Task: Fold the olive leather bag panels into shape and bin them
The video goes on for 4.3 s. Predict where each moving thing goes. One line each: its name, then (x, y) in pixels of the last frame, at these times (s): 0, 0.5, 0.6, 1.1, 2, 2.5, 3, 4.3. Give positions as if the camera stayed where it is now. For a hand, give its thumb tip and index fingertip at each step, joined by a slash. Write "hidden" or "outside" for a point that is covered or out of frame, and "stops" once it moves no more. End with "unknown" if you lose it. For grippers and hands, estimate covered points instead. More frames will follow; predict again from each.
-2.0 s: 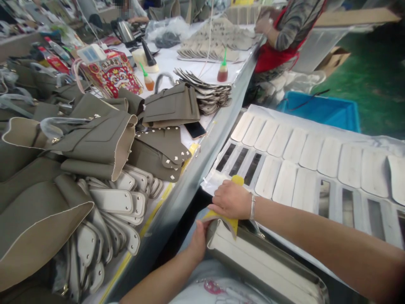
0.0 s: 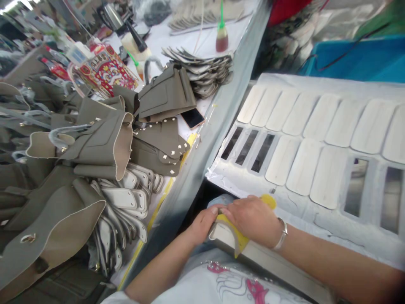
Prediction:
olive leather bag: (266, 260) (248, 267) (246, 257) (262, 276) (269, 270) (276, 263) (272, 270) (238, 259)
yellow forked scraper: (244, 228) outside outside outside (199, 270) (209, 268) outside (222, 184)
left hand: (215, 207)/(228, 208) (217, 219)/(227, 218) (219, 223)/(224, 221) (214, 227)/(223, 217) (207, 207)/(225, 212) (223, 211)/(225, 204) (205, 212)/(221, 207) (210, 217)/(213, 209)
right hand: (223, 210)/(230, 214) outside/(292, 297) outside (211, 288)/(213, 283) (203, 264)/(199, 261) (212, 258)/(207, 259) outside (207, 182)/(212, 186)

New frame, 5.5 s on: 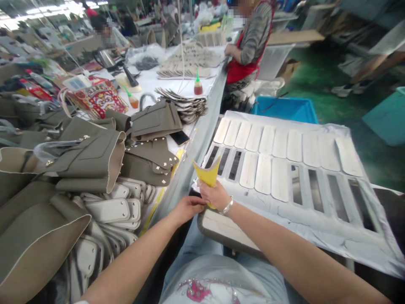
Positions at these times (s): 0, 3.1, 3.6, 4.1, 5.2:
olive leather bag: (231, 233) (208, 254) stops
yellow forked scraper: (208, 179) hidden hidden hidden (326, 229)
studded olive base panel: hidden hidden (114, 217) (99, 223) (181, 245)
studded base panel with white backing: hidden hidden hidden (132, 205) (116, 208)
left hand: (206, 208)/(209, 206) (104, 253)/(99, 237) (129, 214)/(119, 197) (55, 227)/(68, 219) (145, 248)/(143, 228)

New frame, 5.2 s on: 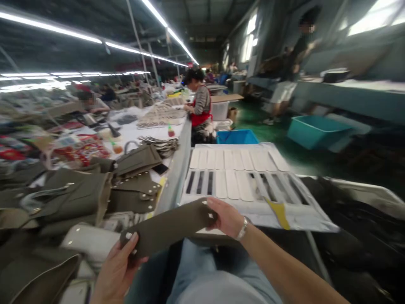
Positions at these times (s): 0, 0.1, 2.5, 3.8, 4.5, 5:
olive leather bag: (218, 239) hidden (208, 208) (229, 206) stops
studded olive base panel: (170, 228) (192, 233) (218, 222) (222, 225) (225, 224) (225, 226)
left hand: (145, 236)/(141, 231) (165, 238)/(161, 234) (186, 221)/(182, 226) (247, 241)/(250, 217) (255, 241)/(256, 228) (254, 241)/(256, 229)
right hand: (208, 201)/(203, 203) (225, 218)/(222, 217) unknown

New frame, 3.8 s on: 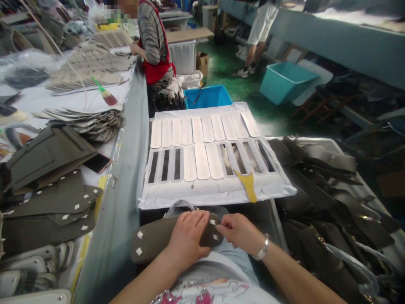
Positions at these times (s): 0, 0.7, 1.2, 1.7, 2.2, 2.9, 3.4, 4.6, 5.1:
olive leather bag: (180, 216) (180, 214) (181, 218) (176, 221) (148, 229) (144, 224) (147, 222) (139, 236) (143, 231)
studded olive base panel: (176, 236) (179, 235) (180, 238) (177, 239) (170, 234) (168, 235) (170, 232) (162, 241) (163, 238)
left hand: (208, 245)/(211, 215) (215, 249)/(217, 229) (215, 245)/(217, 229) (185, 250)/(180, 227) (127, 245)/(123, 256) (128, 246)/(123, 258) (130, 246)/(124, 257) (126, 249)/(120, 249) (125, 247)/(120, 248)
right hand: (218, 226)/(224, 234) (217, 227)/(226, 232) (219, 222)/(228, 227) (213, 225)/(217, 218) (162, 256)/(156, 222) (162, 253)/(156, 224) (161, 254)/(156, 223) (132, 258)/(130, 230) (132, 262)/(132, 227)

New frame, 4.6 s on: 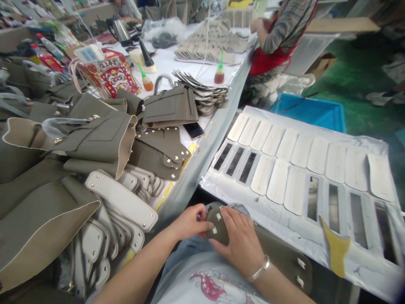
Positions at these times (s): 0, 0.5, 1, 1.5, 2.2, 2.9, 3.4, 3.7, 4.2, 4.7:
olive leather bag: (259, 236) (264, 236) (258, 239) (262, 237) (251, 224) (254, 243) (254, 241) (257, 235) stops
left hand: (214, 225)/(203, 219) (215, 224)/(204, 219) (213, 224)/(203, 217) (213, 226)/(204, 219) (217, 221)/(215, 209) (232, 263)/(247, 223) (235, 258)/(244, 222) (236, 259)/(246, 223) (235, 255)/(240, 238) (236, 256)/(238, 237)
right hand: (214, 236)/(220, 211) (212, 239)/(220, 210) (209, 233)/(217, 208) (215, 239)/(221, 211) (244, 259)/(247, 222) (250, 262)/(251, 228) (247, 260)/(252, 227) (245, 268)/(249, 232) (253, 262)/(256, 228) (251, 258)/(252, 227)

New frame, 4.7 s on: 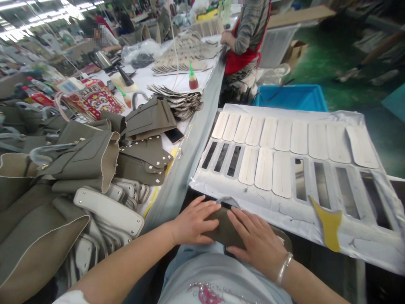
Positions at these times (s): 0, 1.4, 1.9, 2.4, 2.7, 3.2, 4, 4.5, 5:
olive leather bag: (231, 221) hidden hidden (230, 243) (245, 249) (236, 246) (242, 229) stops
studded olive base panel: (237, 231) hidden hidden (230, 230) (245, 238) (236, 236) (240, 235) stops

